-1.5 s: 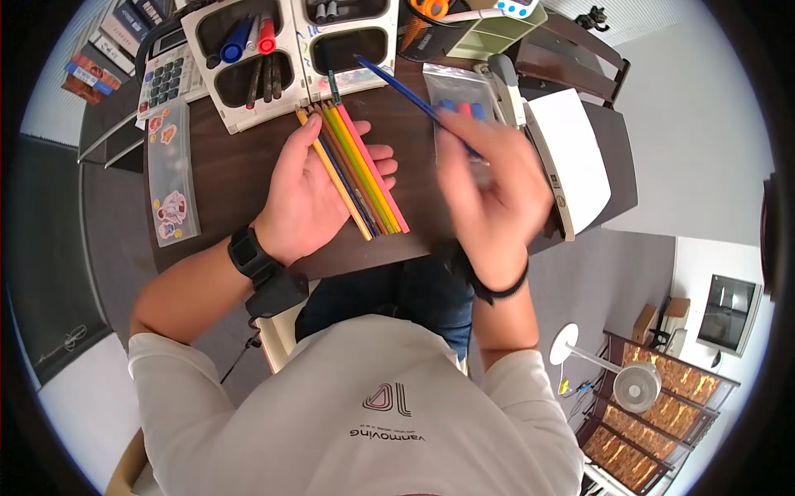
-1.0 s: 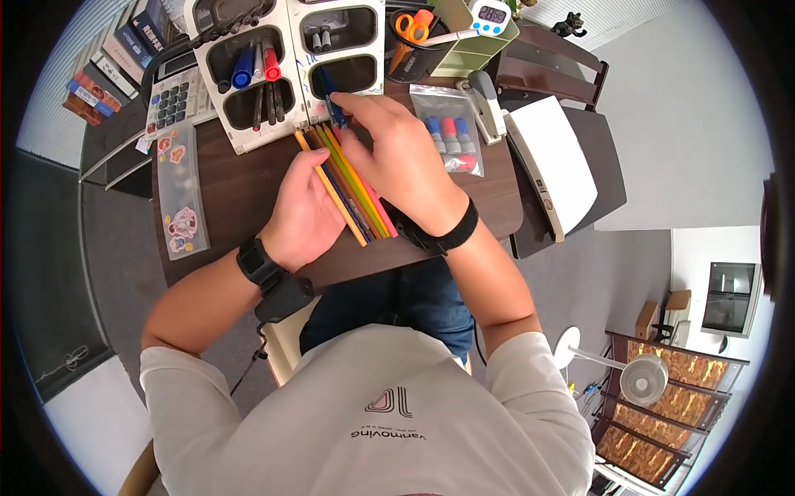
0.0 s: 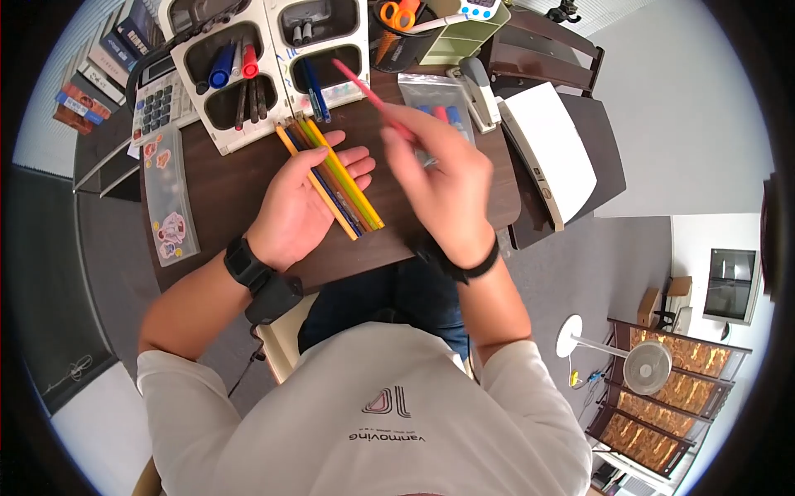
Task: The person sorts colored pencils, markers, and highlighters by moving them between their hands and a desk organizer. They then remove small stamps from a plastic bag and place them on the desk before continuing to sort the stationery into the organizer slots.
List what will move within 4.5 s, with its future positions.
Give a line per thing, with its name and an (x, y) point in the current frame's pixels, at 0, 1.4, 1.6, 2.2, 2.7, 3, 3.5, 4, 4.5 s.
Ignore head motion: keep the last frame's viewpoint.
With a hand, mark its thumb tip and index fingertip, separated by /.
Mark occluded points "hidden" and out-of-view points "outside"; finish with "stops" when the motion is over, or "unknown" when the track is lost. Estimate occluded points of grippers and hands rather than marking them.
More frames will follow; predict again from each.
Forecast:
bunch of colored pencils: (330, 176) (332, 177) (331, 175) (330, 175) (325, 175) (324, 172) (307, 164) (314, 172) (315, 174)
pink colored pencil: (374, 99) (323, 88) stops
yellow colored pencil: (345, 174) (410, 109) (354, 83) (329, 86) stops
olive green colored pencil: (338, 174) (348, 179) (347, 177) (345, 176) (378, 176) (432, 126) (338, 85) stops
brown colored pencil: (332, 176) (338, 176) (338, 174) (337, 174) (334, 172) (334, 169) (319, 161) (325, 170) (426, 181)
navy colored pencil: (324, 181) (327, 178) (325, 178) (324, 178) (323, 177) (321, 176) (303, 167) (312, 174) (317, 174)
light orange colored pencil: (317, 182) (320, 180) (319, 180) (317, 179) (316, 180) (315, 179) (301, 172) (307, 179) (310, 177)
left hand: (320, 147)/(347, 136) (335, 149)/(356, 129) (335, 148)/(358, 128) (331, 144)/(359, 128) (319, 139)/(345, 117) (321, 138)/(346, 114) (307, 136)/(315, 104) (305, 138)/(333, 116) (303, 130)/(343, 115)
right hand: (393, 141)/(395, 113) (444, 146)/(450, 122) (382, 115)/(379, 87) (373, 143)/(371, 120) (418, 215)/(425, 208) (476, 167)/(479, 152) (357, 114)/(348, 88) (361, 190)/(369, 181) (481, 204)/(486, 190)

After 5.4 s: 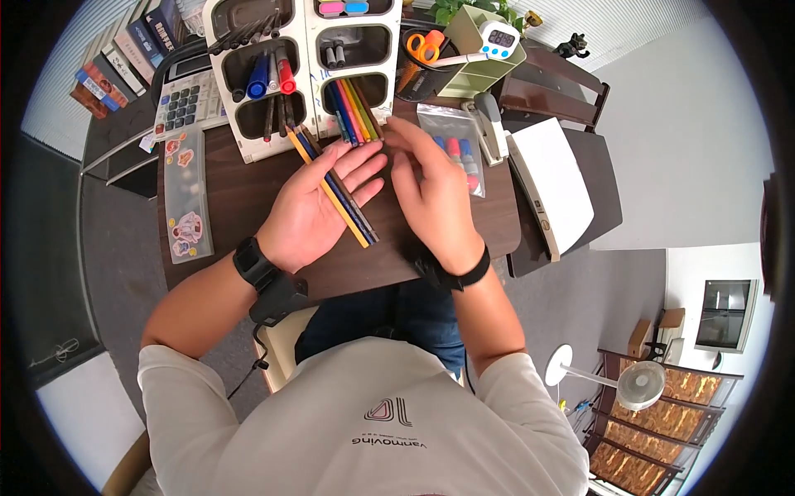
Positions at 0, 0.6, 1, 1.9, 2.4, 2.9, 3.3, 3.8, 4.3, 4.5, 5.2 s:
dark brown colored pencil: (340, 184) (431, 215) (404, 129) (375, 109) stops
navy colored pencil: (334, 187) (337, 192) (330, 183) (354, 195) (412, 124) (380, 109) stops
light orange colored pencil: (328, 187) (330, 194) (322, 186) (337, 198) (336, 199) (339, 194) (370, 188) (333, 100) (335, 116) stops
pair of white markers with black caps: (335, 55) (335, 55) (335, 55) (335, 55) (335, 55) (335, 55) (335, 55) (335, 55) (336, 55) (336, 55) (379, 203)
left hand: (325, 146)/(358, 140) (331, 144)/(374, 139) (317, 138)/(357, 131) (319, 147)/(368, 144) (327, 147)/(369, 153) (319, 149)/(364, 156) (313, 146)/(377, 157) (300, 136)/(357, 137) (297, 137)/(357, 143) (320, 152)/(352, 160) (381, 198)/(385, 193)
right hand: (399, 154)/(393, 135) (477, 240)/(487, 221) (413, 157)/(419, 129) (393, 232)/(399, 224) (422, 142)/(428, 126) (383, 198)/(396, 160) (413, 242)/(420, 222) (346, 141)/(342, 120) (344, 80)/(342, 58) (354, 71)/(350, 57) (399, 243)/(408, 210)

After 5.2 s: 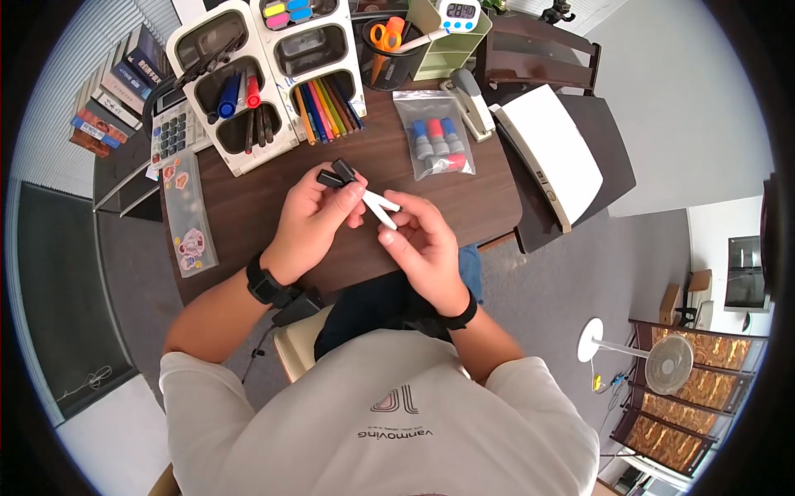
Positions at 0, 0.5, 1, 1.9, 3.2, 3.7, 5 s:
bunch of colored pencils: hidden hidden hidden (321, 113) (292, 202) (324, 177) (335, 193)
yellow colored pencil: (325, 109) (325, 109) (325, 109) (322, 113) hidden hidden (340, 190)
olive green colored pencil: (332, 108) (332, 108) (332, 108) (329, 110) hidden hidden (347, 191)
brown colored pencil: (338, 105) (338, 105) (338, 105) (334, 108) hidden hidden (325, 200)
navy colored pencil: (349, 103) (349, 103) (349, 103) (347, 105) (288, 196) (322, 161) hidden
pair of white markers with black caps: (360, 195) (367, 201) (358, 172) (296, 61) stops
left hand: (356, 189)/(361, 184) (358, 192)/(363, 185) (334, 182)/(346, 157) (291, 150)/(299, 126) (341, 187)/(345, 180) (346, 173)/(352, 172) (330, 178)/(350, 171)
right hand: (382, 231)/(387, 197) (394, 234)/(401, 203) (400, 182)/(399, 157) (349, 95)/(327, 130) (348, 221)/(356, 184) (357, 221)/(362, 176) (336, 136)/(334, 119)

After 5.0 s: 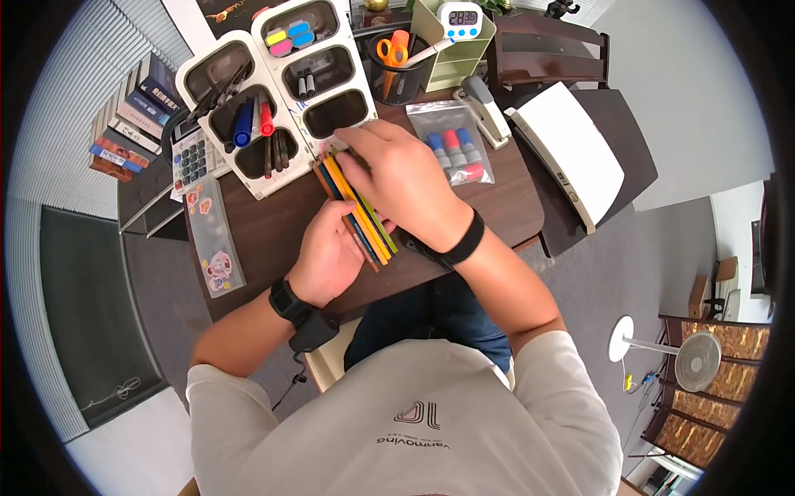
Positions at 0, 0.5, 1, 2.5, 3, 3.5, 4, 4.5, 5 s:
bunch of colored pencils: (355, 212) (353, 209) (350, 214) (351, 214) (351, 213) (346, 212) (351, 215) (345, 215) (339, 208)
yellow colored pencil: (360, 208) (357, 208) (355, 211) (360, 208) (359, 207) (358, 206) (444, 187) (336, 131) (337, 129)
olive green colored pencil: (368, 208) (363, 203) (409, 206) (328, 136) stops
navy colored pencil: hidden hidden (361, 212) (392, 204) (341, 132) (333, 135) stops
left hand: (349, 198)/(368, 189) (348, 193)/(371, 186) (345, 196)/(363, 187) (347, 193)/(363, 183) (343, 198)/(368, 185) (345, 198)/(362, 185) (346, 193)/(368, 183) (335, 189)/(372, 181) (326, 181)/(365, 172)
right hand: (350, 158)/(348, 141) (362, 205)/(373, 187) (462, 227)/(471, 219) (426, 231)/(432, 220) (369, 164)/(360, 139) (381, 217)/(387, 205) (469, 214)/(477, 195) (358, 171)/(346, 144) (354, 160)/(343, 137)

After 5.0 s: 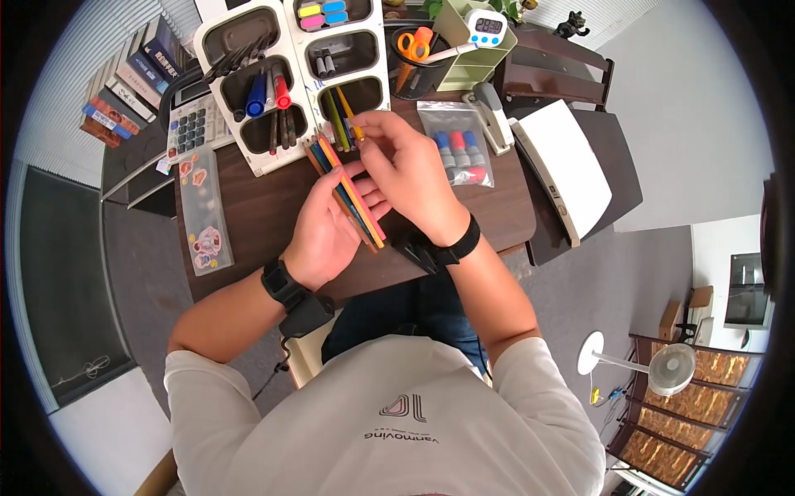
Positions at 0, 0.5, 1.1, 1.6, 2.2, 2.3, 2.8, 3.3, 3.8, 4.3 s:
bunch of colored pencils: (344, 193) (342, 187) (348, 196) (348, 192) (354, 202) (352, 200) (356, 199) (345, 185) (342, 182) (326, 182)
blue colored pencil: hidden hidden (351, 194) (351, 189) (359, 198) (358, 195) (359, 194) (351, 184) (349, 184) (331, 181)
pink colored pencil: hidden hidden (354, 191) (355, 187) (386, 189) (423, 192) (355, 128) (397, 190) (403, 205) (367, 109)
brown colored pencil: hidden hidden (343, 204) (342, 198) (350, 205) (348, 203) (351, 203) (339, 187) (334, 184) (319, 184)
light orange colored pencil: (350, 193) (347, 184) (432, 157) (358, 116) stops
left hand: (336, 164)/(375, 161) (344, 173)/(365, 162) (344, 174)/(363, 161) (344, 165)/(367, 152) (358, 181)/(371, 162) (354, 177)/(370, 161) (345, 170)/(377, 163) (330, 158)/(357, 148) (328, 158)/(359, 141) (323, 159)/(331, 135)
right hand: (369, 146)/(360, 122) (379, 219)/(392, 211) (466, 192)/(473, 173) (379, 148)/(374, 131) (426, 219)/(430, 211) (459, 216)/(463, 203) (386, 149)/(387, 128) (421, 183)/(430, 174) (435, 238)/(444, 233) (396, 139)/(399, 129)

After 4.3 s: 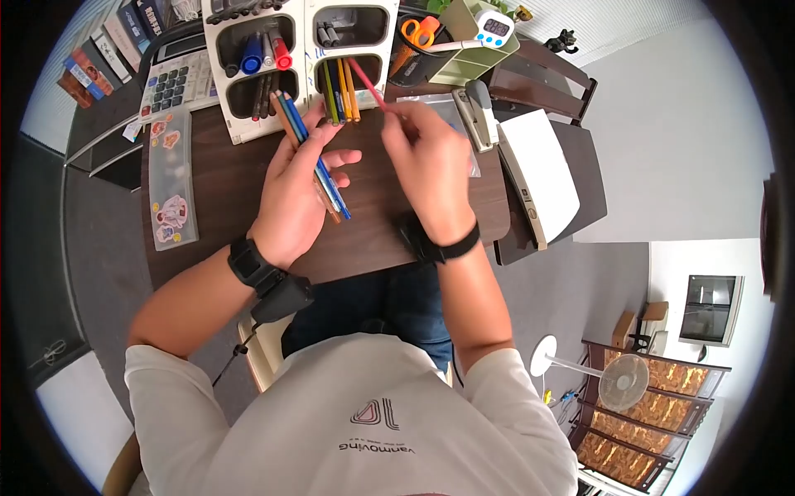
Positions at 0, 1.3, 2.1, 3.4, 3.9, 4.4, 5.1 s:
bunch of colored pencils: (312, 156) (314, 149) (315, 151) (323, 158) (328, 159) (291, 199) (324, 197)
blue colored pencil: (318, 156) (321, 148) (319, 151) (329, 159) (333, 161) (303, 199) (439, 157)
left hand: (314, 130)/(324, 108) (316, 123)/(318, 97) (321, 127)/(321, 100) (329, 134)/(329, 101) (334, 135)/(337, 101) (280, 176)/(306, 152) (297, 170)/(331, 150)
right hand: (393, 121)/(396, 111) (379, 116)/(369, 96) (370, 109)/(371, 91) (375, 115)/(361, 96) (382, 108)/(365, 94) (364, 243)/(365, 225) (471, 188)/(475, 167)

